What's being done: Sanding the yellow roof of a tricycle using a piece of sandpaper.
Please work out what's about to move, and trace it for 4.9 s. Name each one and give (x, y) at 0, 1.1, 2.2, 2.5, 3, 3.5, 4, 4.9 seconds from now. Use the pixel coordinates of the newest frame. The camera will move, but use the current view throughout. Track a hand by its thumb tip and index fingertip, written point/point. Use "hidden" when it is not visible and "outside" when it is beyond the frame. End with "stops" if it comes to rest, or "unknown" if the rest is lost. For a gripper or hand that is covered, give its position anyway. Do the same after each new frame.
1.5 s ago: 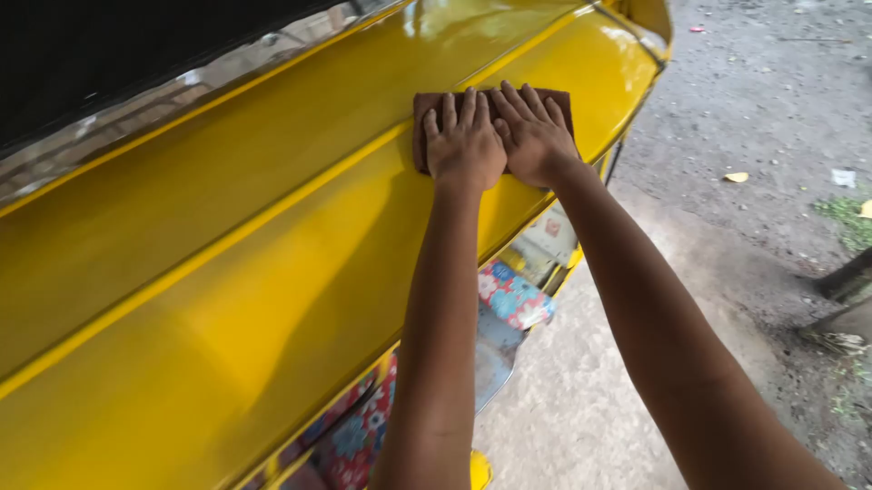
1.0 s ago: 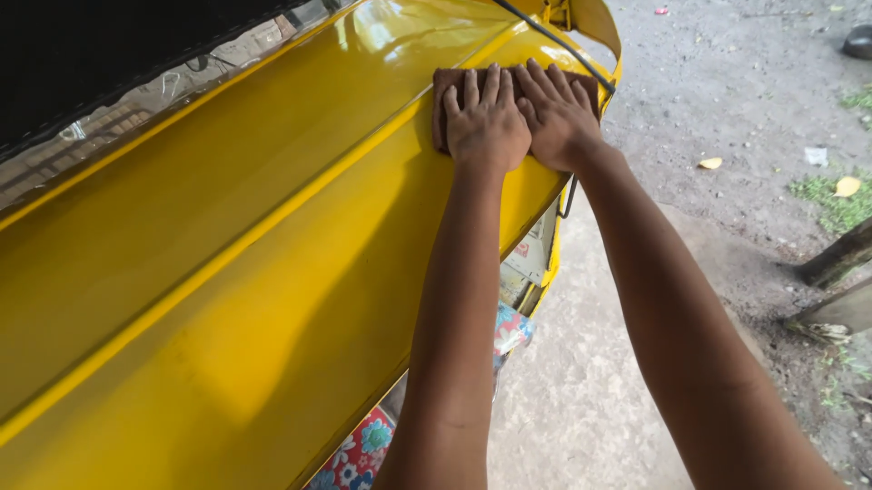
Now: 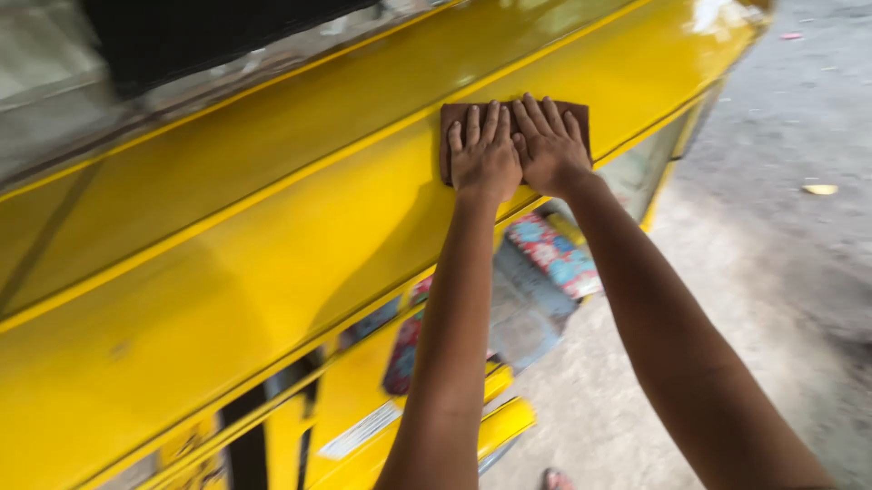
brown sandpaper sheet: (515, 143) (335, 164) (345, 150) (377, 209) (385, 213) (353, 158) (338, 141) (363, 172)
left hand: (515, 137)/(501, 108) (326, 158)/(307, 138) (337, 150)/(320, 131) (371, 210)/(349, 183) (373, 206)/(360, 195) (336, 147)/(322, 140) (325, 135)/(317, 132) (349, 170)/(335, 153)
right hand: (516, 139)/(518, 102) (328, 159)/(317, 130) (342, 146)/(327, 125) (378, 207)/(361, 176) (383, 211)/(364, 180) (351, 147)/(335, 127) (339, 134)/(323, 121) (362, 163)/(344, 143)

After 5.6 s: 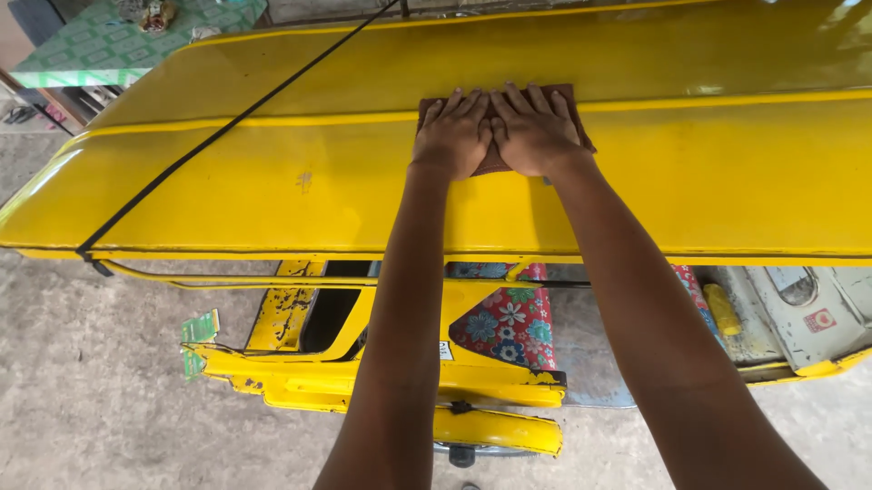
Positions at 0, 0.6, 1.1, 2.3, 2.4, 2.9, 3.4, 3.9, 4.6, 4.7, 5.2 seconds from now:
brown sandpaper sheet: (497, 131) (497, 141) (466, 173) (502, 89) (503, 77) (507, 45) (484, 82) (467, 189) (461, 144) (461, 124) (486, 58)
left hand: (485, 124)/(482, 96) (486, 135)/(483, 104) (454, 167)/(456, 131) (490, 80)/(493, 58) (495, 71)/(494, 47) (503, 38)/(499, 19) (474, 76)/(477, 51) (455, 186)/(458, 146) (452, 139)/(454, 106) (449, 114)/(452, 88) (479, 53)/(476, 32)
right hand: (497, 123)/(497, 90) (493, 134)/(496, 101) (460, 169)/(468, 130) (499, 80)/(503, 57) (497, 74)/(504, 45) (504, 39)/(506, 18) (482, 75)/(488, 51) (464, 184)/(470, 142) (456, 138)/(464, 103) (457, 116)/(462, 86) (485, 50)/(484, 29)

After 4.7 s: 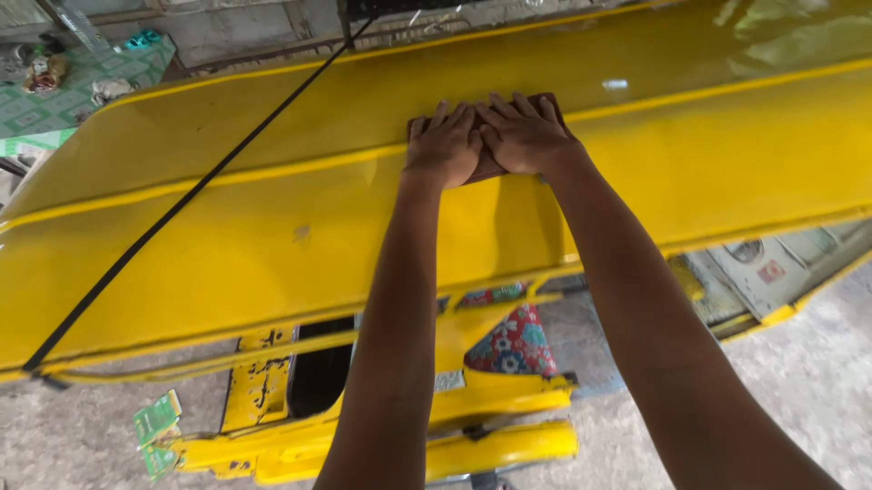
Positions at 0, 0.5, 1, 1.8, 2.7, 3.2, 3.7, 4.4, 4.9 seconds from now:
brown sandpaper sheet: (486, 140) (485, 73) (484, 95) (516, 220) (607, 91) (615, 98) (623, 194) (655, 140) (662, 92)
left hand: (476, 132)/(469, 105) (480, 69)/(469, 49) (478, 92)/(469, 69) (509, 218)/(503, 176) (598, 90)/(592, 71) (610, 97)/(600, 73) (615, 202)/(609, 158) (653, 140)/(639, 106) (660, 91)/(641, 67)
right hand: (487, 132)/(481, 103) (486, 65)/(478, 45) (487, 88)/(479, 65) (513, 219)/(517, 173) (595, 103)/(606, 58) (607, 106)/(613, 63) (622, 194)/(627, 147) (660, 134)/(662, 97) (662, 98)/(658, 60)

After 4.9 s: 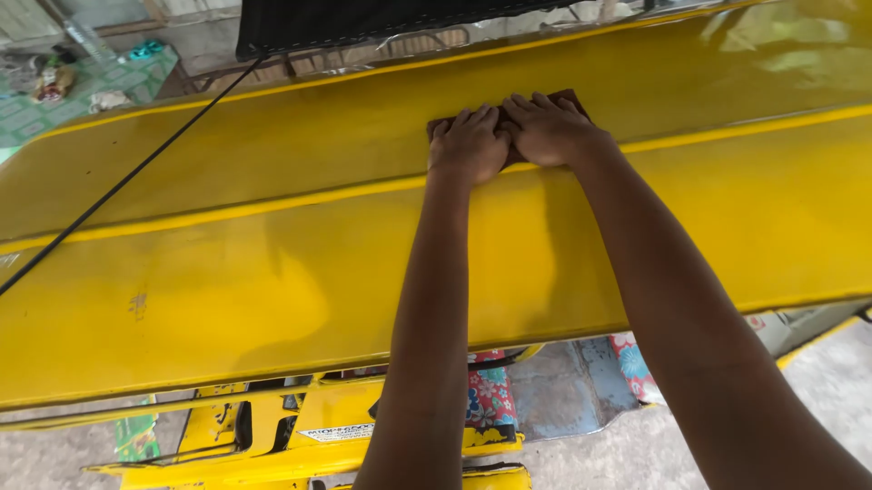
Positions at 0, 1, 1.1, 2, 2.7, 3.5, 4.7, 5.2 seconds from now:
brown sandpaper sheet: (508, 133) (469, 241) (458, 254) (480, 157) (444, 146) (221, 309) (232, 194) (193, 254)
left hand: (501, 134)/(491, 106) (461, 255)/(455, 206) (449, 267)/(444, 218) (476, 158)/(468, 129) (437, 148)/(432, 118) (204, 325)/(195, 279) (214, 197)/(218, 169) (177, 260)/(182, 219)
right hand: (500, 142)/(506, 99) (468, 242)/(479, 196) (455, 255)/(468, 207) (477, 154)/(483, 124) (436, 145)/(442, 111) (207, 313)/(218, 262) (218, 194)/(227, 158) (174, 257)/(190, 213)

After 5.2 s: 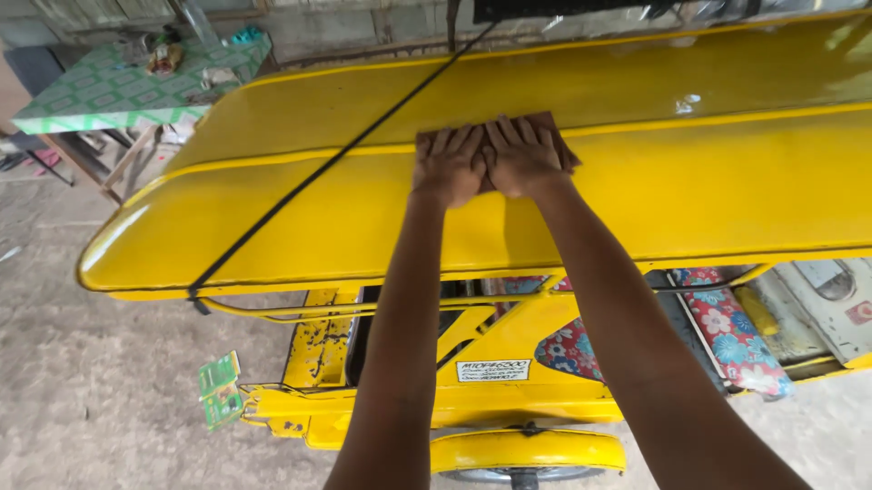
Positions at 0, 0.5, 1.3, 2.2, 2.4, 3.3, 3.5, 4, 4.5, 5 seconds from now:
brown sandpaper sheet: (490, 155) (462, 217) (440, 135) (429, 150) (430, 179) (447, 149) (457, 125) (458, 117) (460, 198) (465, 225)
left hand: (482, 158)/(477, 128) (451, 225)/(449, 186) (425, 132)/(426, 112) (414, 153)/(415, 127) (419, 184)/(419, 154) (433, 151)/(434, 122) (443, 126)/(444, 104) (445, 119)/(444, 96) (449, 208)/(449, 172) (462, 230)/(460, 191)
right hand: (487, 153)/(492, 121) (455, 219)/(464, 179) (432, 128)/(440, 106) (420, 148)/(429, 121) (421, 179)/(431, 147) (440, 147)/(448, 120) (451, 123)/(456, 100) (454, 117)/(455, 93) (455, 203)/(461, 168) (469, 230)/(472, 190)

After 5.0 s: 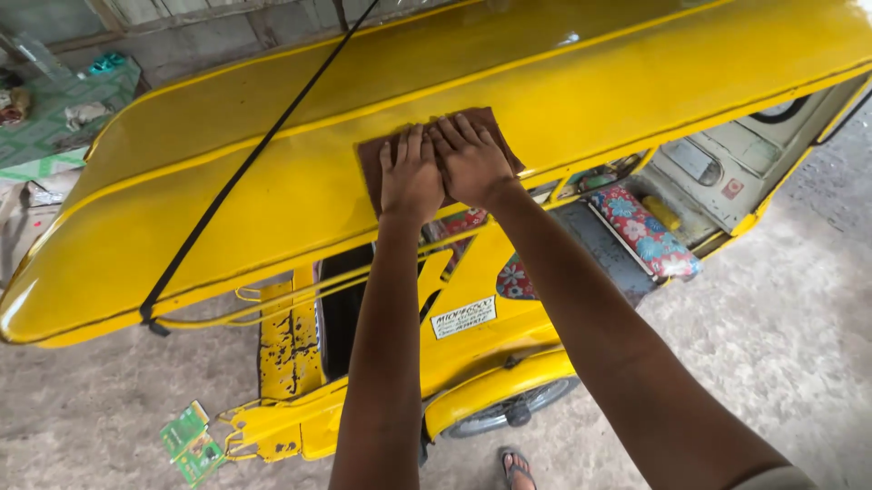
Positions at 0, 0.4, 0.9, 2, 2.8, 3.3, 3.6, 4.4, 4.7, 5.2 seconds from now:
brown sandpaper sheet: (436, 163) (454, 98) (460, 79) (468, 105) (490, 62) (506, 114) (518, 121) (560, 47) (560, 43) (568, 91)
left hand: (435, 169)/(423, 134) (447, 98)/(439, 71) (453, 76)/(445, 57) (465, 104)/(456, 74) (486, 61)/(473, 39) (506, 116)/(495, 82) (518, 123)/(510, 86) (558, 45)/(547, 22) (559, 40)/(547, 20) (567, 94)/(562, 60)
right hand: (442, 166)/(435, 128) (451, 90)/(450, 63) (455, 73)/(455, 50) (470, 99)/(465, 69) (491, 54)/(485, 31) (510, 107)/(504, 75) (523, 114)/(519, 81) (562, 35)/(556, 18) (561, 36)/(556, 16) (571, 86)/(572, 54)

